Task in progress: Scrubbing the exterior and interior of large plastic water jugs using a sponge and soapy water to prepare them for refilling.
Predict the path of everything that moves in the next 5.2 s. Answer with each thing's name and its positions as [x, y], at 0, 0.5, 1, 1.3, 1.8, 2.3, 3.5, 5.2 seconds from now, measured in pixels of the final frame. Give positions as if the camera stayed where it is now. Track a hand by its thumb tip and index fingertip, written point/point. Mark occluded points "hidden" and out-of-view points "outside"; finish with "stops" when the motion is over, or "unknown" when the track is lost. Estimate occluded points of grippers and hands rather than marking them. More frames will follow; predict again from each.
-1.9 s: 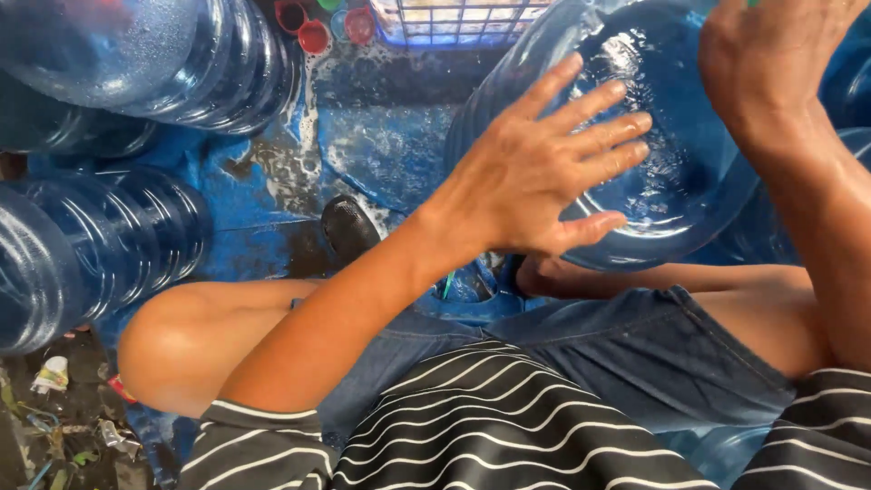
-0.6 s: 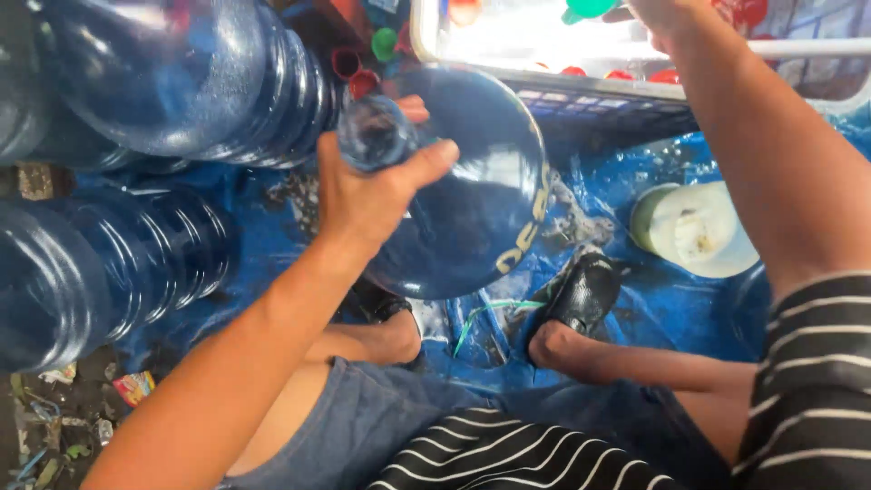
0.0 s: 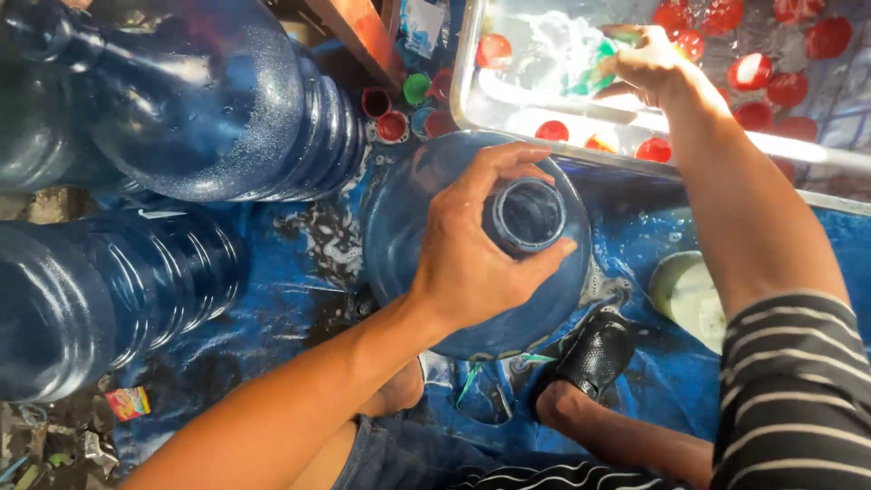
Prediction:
large blue plastic water jug: [476, 245] [487, 226] [472, 265] [476, 249] [492, 246] [498, 316] [544, 338] [578, 347]
green plastic scoop cup: [596, 65] [604, 49] [613, 32] [589, 107] [607, 71] [633, 67] hidden hidden
long white-handled bottle brush: [721, 133] [721, 133] [721, 133] [721, 133] [721, 133] [721, 133] [728, 139] [753, 421]
left hand: [559, 245]/[544, 153] [573, 172]/[564, 116] [523, 308]/[539, 301] [528, 255]/[533, 217] [559, 206]/[567, 165] [554, 322]/[565, 316] [572, 382]/[590, 396] [683, 421]/[713, 401]

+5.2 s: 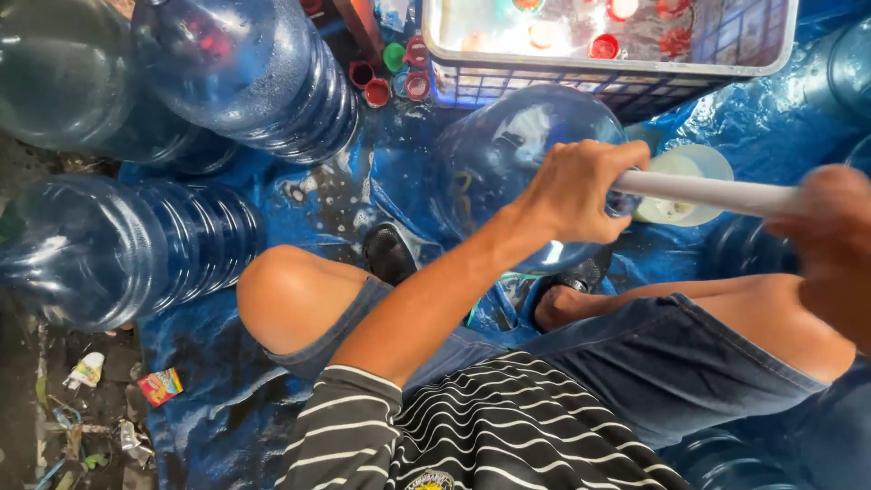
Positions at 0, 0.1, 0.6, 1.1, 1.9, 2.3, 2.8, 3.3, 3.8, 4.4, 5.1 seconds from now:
large blue plastic water jug: [524, 177] [525, 161] [505, 178] [502, 182] [492, 186] [498, 195] [501, 192] [498, 194] [496, 194] [497, 187] [505, 200]
long white-handled bottle brush: [667, 188] [640, 189] [634, 198] [614, 202] [603, 201] [616, 210] [611, 214] [625, 201] [607, 197] [620, 202] [610, 218]
left hand: [619, 213]/[632, 176] [638, 206]/[654, 175] [644, 220]/[648, 187] [640, 220]/[642, 199] [640, 212]/[640, 179] [626, 217]/[624, 187] [643, 218]/[646, 187] [647, 200]/[651, 168] [651, 203]/[648, 170] [637, 217]/[649, 204] [638, 232]/[649, 220]
right hand: [744, 219]/[778, 214] [738, 204]/[750, 183] [696, 236]/[685, 185] [702, 230]/[691, 225] [693, 229]/[690, 234] [681, 241]/[682, 226] [698, 230]/[694, 233] [725, 228]/[702, 216] [704, 240]/[697, 215] [699, 252]/[701, 211] [721, 247]/[710, 237]

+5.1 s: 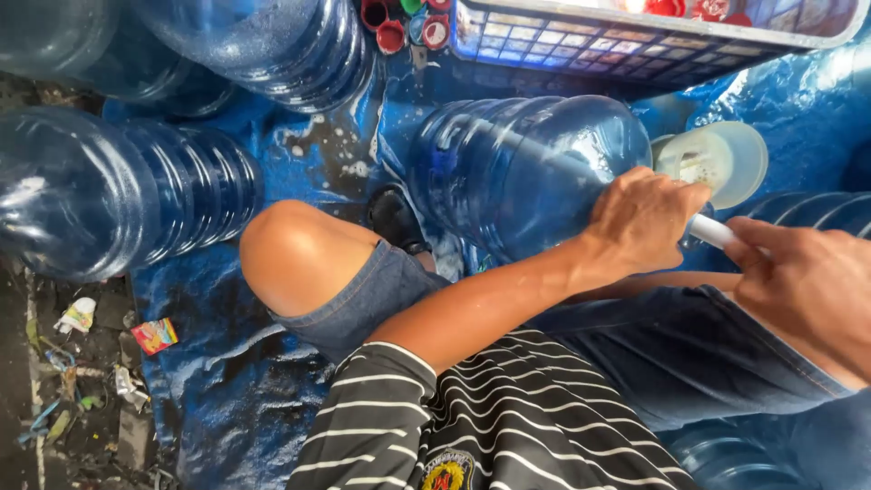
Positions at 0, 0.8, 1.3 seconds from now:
left hand: [669, 223]/[685, 212] [675, 208]/[688, 195] [680, 208]/[695, 188]

